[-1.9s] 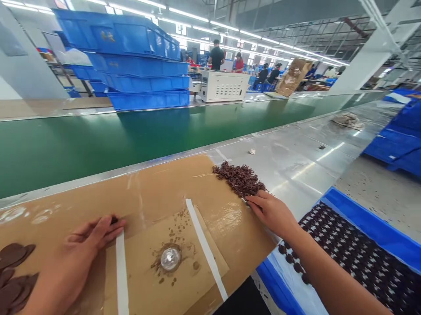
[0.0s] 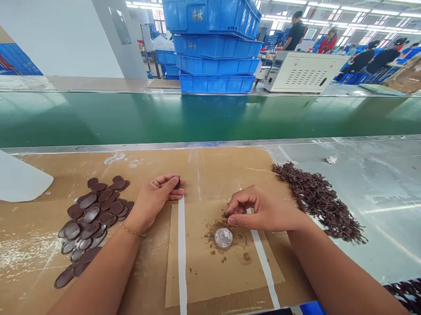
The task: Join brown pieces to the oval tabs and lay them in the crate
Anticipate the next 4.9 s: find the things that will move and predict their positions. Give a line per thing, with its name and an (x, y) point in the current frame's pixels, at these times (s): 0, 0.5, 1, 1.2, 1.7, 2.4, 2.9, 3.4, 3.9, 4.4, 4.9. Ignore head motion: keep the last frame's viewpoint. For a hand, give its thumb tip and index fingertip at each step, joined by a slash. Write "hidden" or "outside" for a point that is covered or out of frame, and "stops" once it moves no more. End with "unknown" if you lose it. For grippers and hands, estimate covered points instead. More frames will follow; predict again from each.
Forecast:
brown oval tab: (176, 183) (178, 184) (178, 184) (178, 185) (178, 184) (177, 184) (175, 181) (176, 178) (179, 178) (200, 193) (204, 196)
small brown pronged piece: (227, 215) (224, 222) (226, 227) (227, 227) (228, 227) (227, 223) (229, 222) (228, 227) (235, 203) (235, 194) (228, 205)
left hand: (181, 178)/(180, 180) (182, 179)/(181, 180) (183, 179)/(181, 180) (183, 179)/(181, 180) (183, 179)/(182, 180) (182, 178)/(180, 179) (180, 179)/(177, 173) (179, 180)/(178, 170) (182, 183)/(180, 170) (203, 203)/(201, 183) (209, 208)/(207, 187)
right hand: (228, 224)/(230, 223) (224, 229)/(226, 227) (229, 236)/(231, 233) (230, 235)/(231, 233) (231, 237)/(230, 234) (228, 230)/(230, 228) (230, 231)/(234, 226) (229, 237)/(234, 231) (235, 204)/(239, 202) (238, 189)/(237, 191) (227, 207)/(232, 203)

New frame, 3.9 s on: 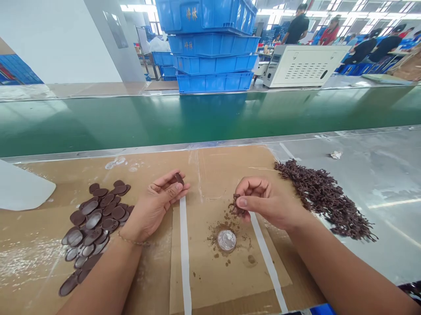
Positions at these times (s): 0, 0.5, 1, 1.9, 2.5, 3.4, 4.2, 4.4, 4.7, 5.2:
brown oval tab: (179, 180) (201, 195) (204, 198) (199, 193) (201, 195) (211, 206) (210, 207) (211, 208) (208, 207) (205, 217)
small brown pronged piece: (236, 205) (236, 196) (229, 206) (225, 225) (231, 197) (218, 202) (214, 206) (215, 207) (211, 205) (208, 213)
left hand: (181, 185)/(180, 172) (204, 206)/(201, 184) (210, 211)/(207, 189) (204, 202)/(201, 184) (206, 205)/(203, 185) (215, 217)/(215, 196) (214, 218)/(212, 198) (214, 218)/(213, 199) (212, 216)/(211, 201) (213, 219)/(204, 210)
right hand: (236, 205)/(241, 203) (238, 190)/(238, 192) (228, 209)/(234, 204) (225, 229)/(237, 230) (228, 194)/(235, 197) (220, 205)/(222, 201) (217, 212)/(225, 215) (217, 213)/(227, 218) (212, 209)/(219, 213) (209, 215)/(222, 219)

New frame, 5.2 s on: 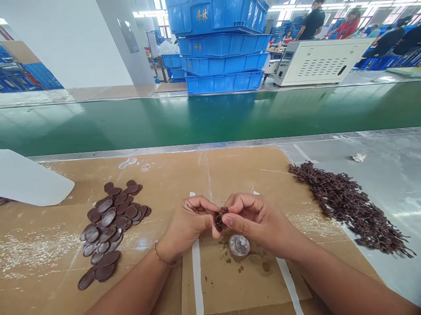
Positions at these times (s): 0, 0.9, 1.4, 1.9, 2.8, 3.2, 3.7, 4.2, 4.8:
right hand: (225, 219)/(237, 224) (224, 221)/(235, 225) (223, 223)/(236, 224) (223, 218)/(236, 223) (215, 224)/(228, 229) (221, 223)/(233, 225) (222, 229)/(231, 224) (223, 225)/(233, 223) (225, 228)/(236, 228)

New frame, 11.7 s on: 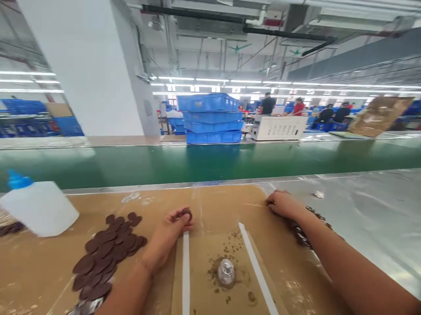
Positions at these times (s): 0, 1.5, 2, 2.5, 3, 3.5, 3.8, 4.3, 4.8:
brown oval tab: (187, 214) (189, 217) (191, 219) (190, 219) (190, 219) (190, 218) (190, 219) (191, 215) (207, 225)
small brown pronged piece: hidden (229, 245) (224, 255) (224, 256) (223, 256) (223, 254) (223, 255) (228, 231) (230, 225)
left hand: (193, 213)/(189, 208) (194, 212)/(193, 211) (196, 213)/(195, 212) (196, 213)/(195, 213) (195, 213)/(195, 213) (195, 212)/(193, 209) (195, 212)/(193, 210) (197, 216)/(196, 207) (211, 232)/(210, 212)
right hand: (264, 201)/(267, 200) (229, 249)/(229, 249) (225, 257)/(223, 259) (226, 259)/(223, 261) (225, 259)/(223, 260) (223, 256)/(224, 259) (224, 257)/(225, 260) (227, 232)/(228, 230) (231, 221)/(230, 222)

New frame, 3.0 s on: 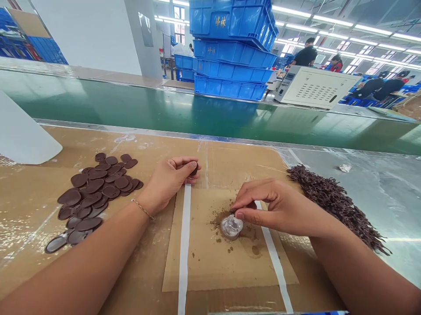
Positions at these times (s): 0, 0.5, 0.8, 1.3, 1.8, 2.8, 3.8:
brown oval tab: (193, 169) (193, 167) (194, 168) (196, 163) (217, 176) (227, 188) (225, 188)
small brown pronged piece: (234, 212) (232, 209) (232, 211) (247, 186) (253, 179) (235, 184) (230, 188)
left hand: (201, 162)/(199, 164) (201, 161)/(197, 159) (202, 160)/(198, 159) (204, 164)/(203, 156) (222, 184)/(223, 162) (234, 198)/(236, 175) (233, 198)/(235, 179)
right hand: (236, 216)/(232, 216) (233, 212)/(232, 214) (234, 213)/(233, 215) (246, 187)/(246, 185) (257, 175)/(252, 176) (239, 185)/(238, 183) (235, 192)/(233, 190)

